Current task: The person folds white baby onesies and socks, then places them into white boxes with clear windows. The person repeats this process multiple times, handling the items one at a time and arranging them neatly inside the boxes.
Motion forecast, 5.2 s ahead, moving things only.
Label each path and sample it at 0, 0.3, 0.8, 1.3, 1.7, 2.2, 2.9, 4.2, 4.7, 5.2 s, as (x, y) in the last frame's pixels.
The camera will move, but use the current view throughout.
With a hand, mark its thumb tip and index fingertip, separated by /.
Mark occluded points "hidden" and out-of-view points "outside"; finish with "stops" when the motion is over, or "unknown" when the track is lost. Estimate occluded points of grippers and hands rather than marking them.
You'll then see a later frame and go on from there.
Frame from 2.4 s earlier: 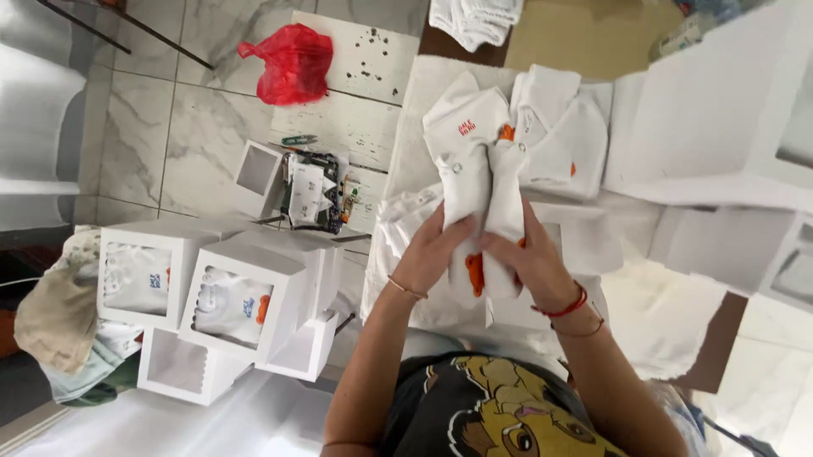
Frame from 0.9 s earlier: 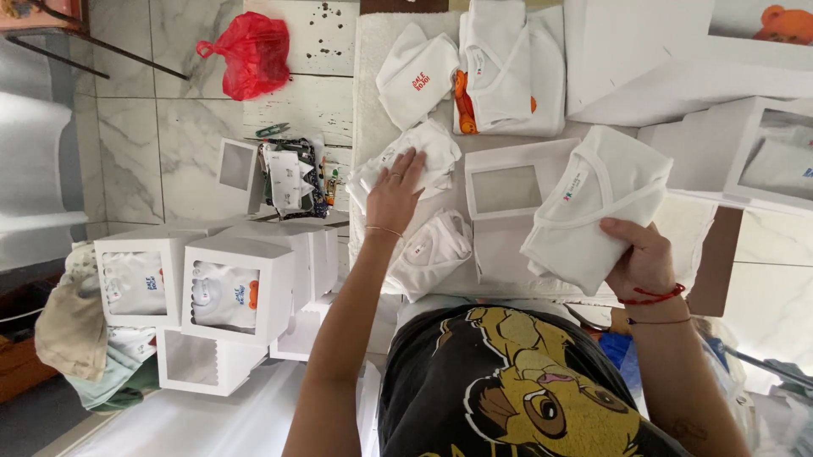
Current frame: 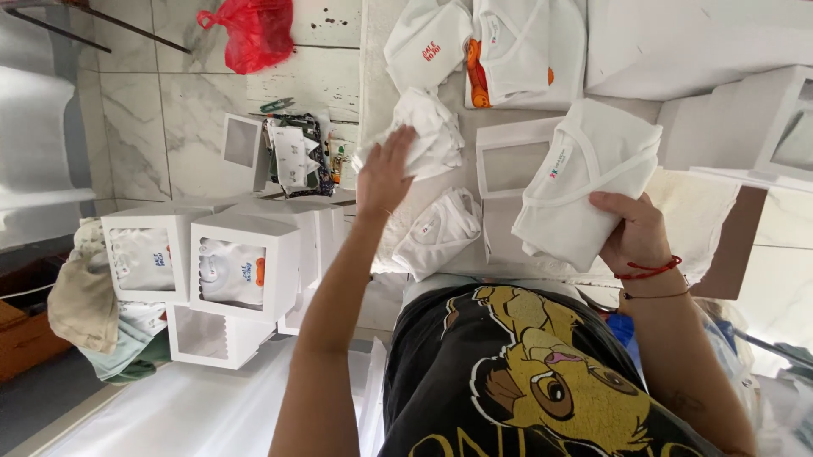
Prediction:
stack of folded white onesies: (587, 184) (582, 185) (581, 192) (582, 197) (577, 200) (577, 198) (553, 192) (407, 105) stops
white onesie with orange bear print: (419, 137) (392, 123) (422, 141) (391, 119) (421, 133) (391, 144) (434, 175) (430, 202) (447, 190) (440, 198)
white window box with hinged lid: (514, 184) (514, 184) (514, 184) (514, 184) (514, 184) (514, 184) (514, 184) (514, 184) (552, 187) (579, 190)
left hand: (405, 172)/(409, 128) (377, 120)/(377, 107) (403, 176)/(417, 128) (361, 135)/(363, 103) (413, 169)/(418, 115) (371, 145)/(384, 128) (438, 211)/(419, 157) (390, 232)/(396, 212) (439, 242)/(430, 207) (418, 220)/(432, 196)
right hand: (594, 196)/(587, 159) (593, 200)/(589, 161) (590, 203)/(584, 166) (591, 209)/(582, 174) (585, 213)/(581, 175) (588, 210)/(581, 174) (555, 195)/(559, 169) (440, 139)/(448, 125) (560, 255)/(564, 251) (571, 262)/(570, 245)

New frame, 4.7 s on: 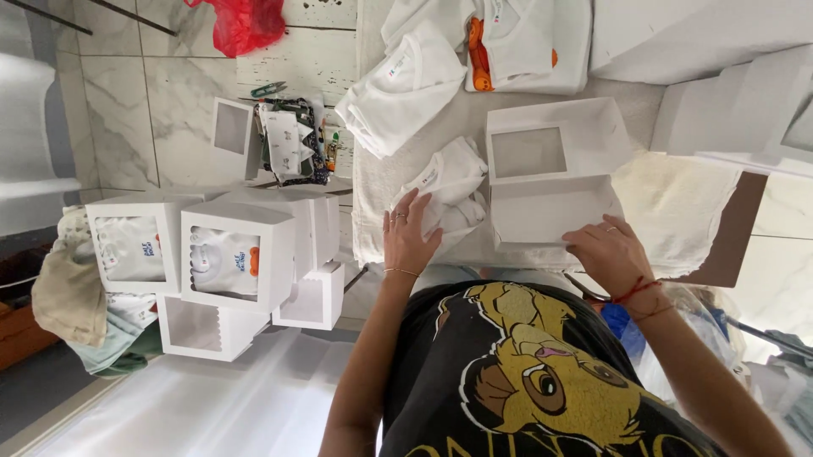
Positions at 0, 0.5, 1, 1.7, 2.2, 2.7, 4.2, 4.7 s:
white onesie with orange bear print: (447, 178) (439, 186) (569, 195) (440, 182) stops
white window box with hinged lid: (556, 174) (584, 178) (593, 154) stops
white baby pants: hidden hidden hidden hidden outside outside (607, 243) (616, 255)
left hand: (438, 231)/(429, 195) (417, 209)/(432, 185) (514, 247)/(572, 234) (409, 209)/(377, 189) outside outside (576, 231)/(572, 199) (611, 263)/(586, 229)
right hand: (562, 244)/(566, 241) (574, 252)/(573, 235) (631, 190)/(564, 175) (481, 179)/(489, 139) (495, 167)/(487, 155) (569, 137)/(569, 108) (618, 218)/(614, 207) (589, 265)/(623, 218)

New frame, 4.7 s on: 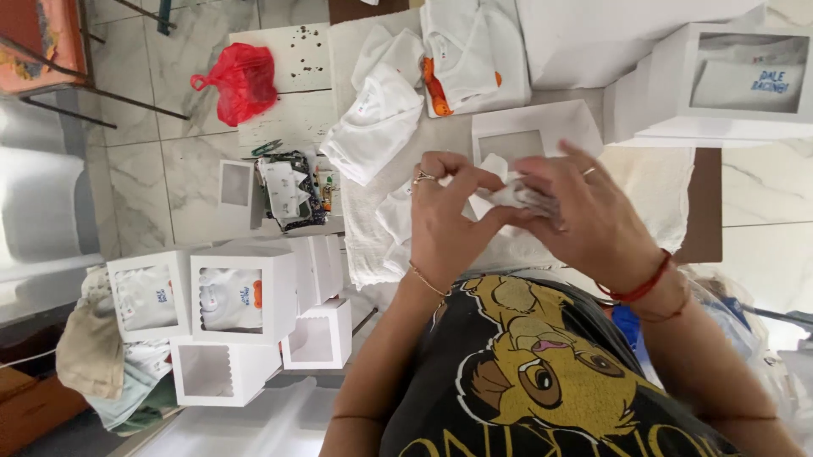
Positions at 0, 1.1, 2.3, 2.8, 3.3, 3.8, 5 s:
white onesie with orange bear print: (398, 209) (398, 209) (398, 209) (398, 209) (398, 209) (398, 209) (409, 182)
white baby pants: (514, 194) (557, 121) (541, 211) (554, 172) (532, 216) (538, 223) (523, 211)
left hand: (523, 209)/(496, 184) (497, 174)/(454, 191) (527, 181)/(547, 143) (518, 187)/(507, 167) (498, 210)/(503, 201) (509, 225)/(518, 201) (379, 199)/(378, 187)
right hand: (503, 211)/(515, 165) (578, 72)/(619, 33) (552, 202)/(534, 175) (582, 152)/(590, 151) (551, 214)/(574, 211) (559, 238)/(560, 211) (413, 180)/(447, 152)

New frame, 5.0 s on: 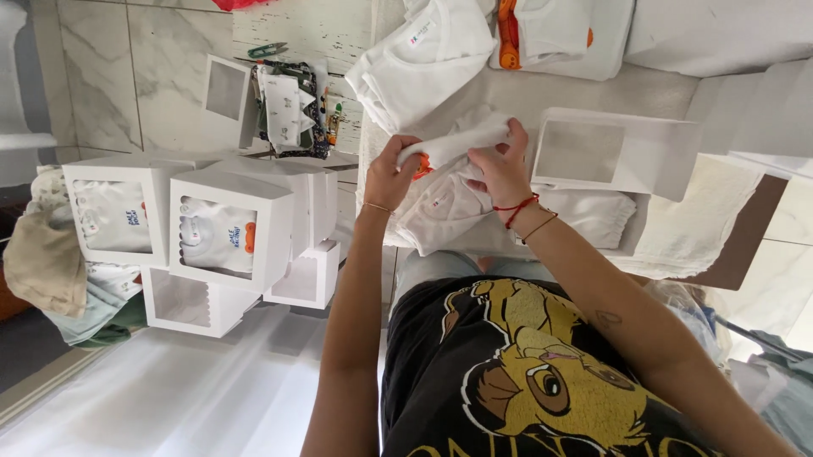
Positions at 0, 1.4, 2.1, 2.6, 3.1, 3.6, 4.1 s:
white onesie with orange bear print: (455, 143) (594, 215) (587, 210) stops
white baby hat with red lettering: outside outside outside outside outside (563, 10) (563, 10)
left hand: (420, 160)/(422, 146) (550, 203)/(559, 197) outside outside outside outside outside
right hand: (469, 148)/(514, 120) (617, 225)/(614, 219) (602, 223)/(595, 206) (626, 202)/(619, 187) (633, 230)/(630, 217) (623, 220)/(620, 198) (637, 200)/(634, 181)

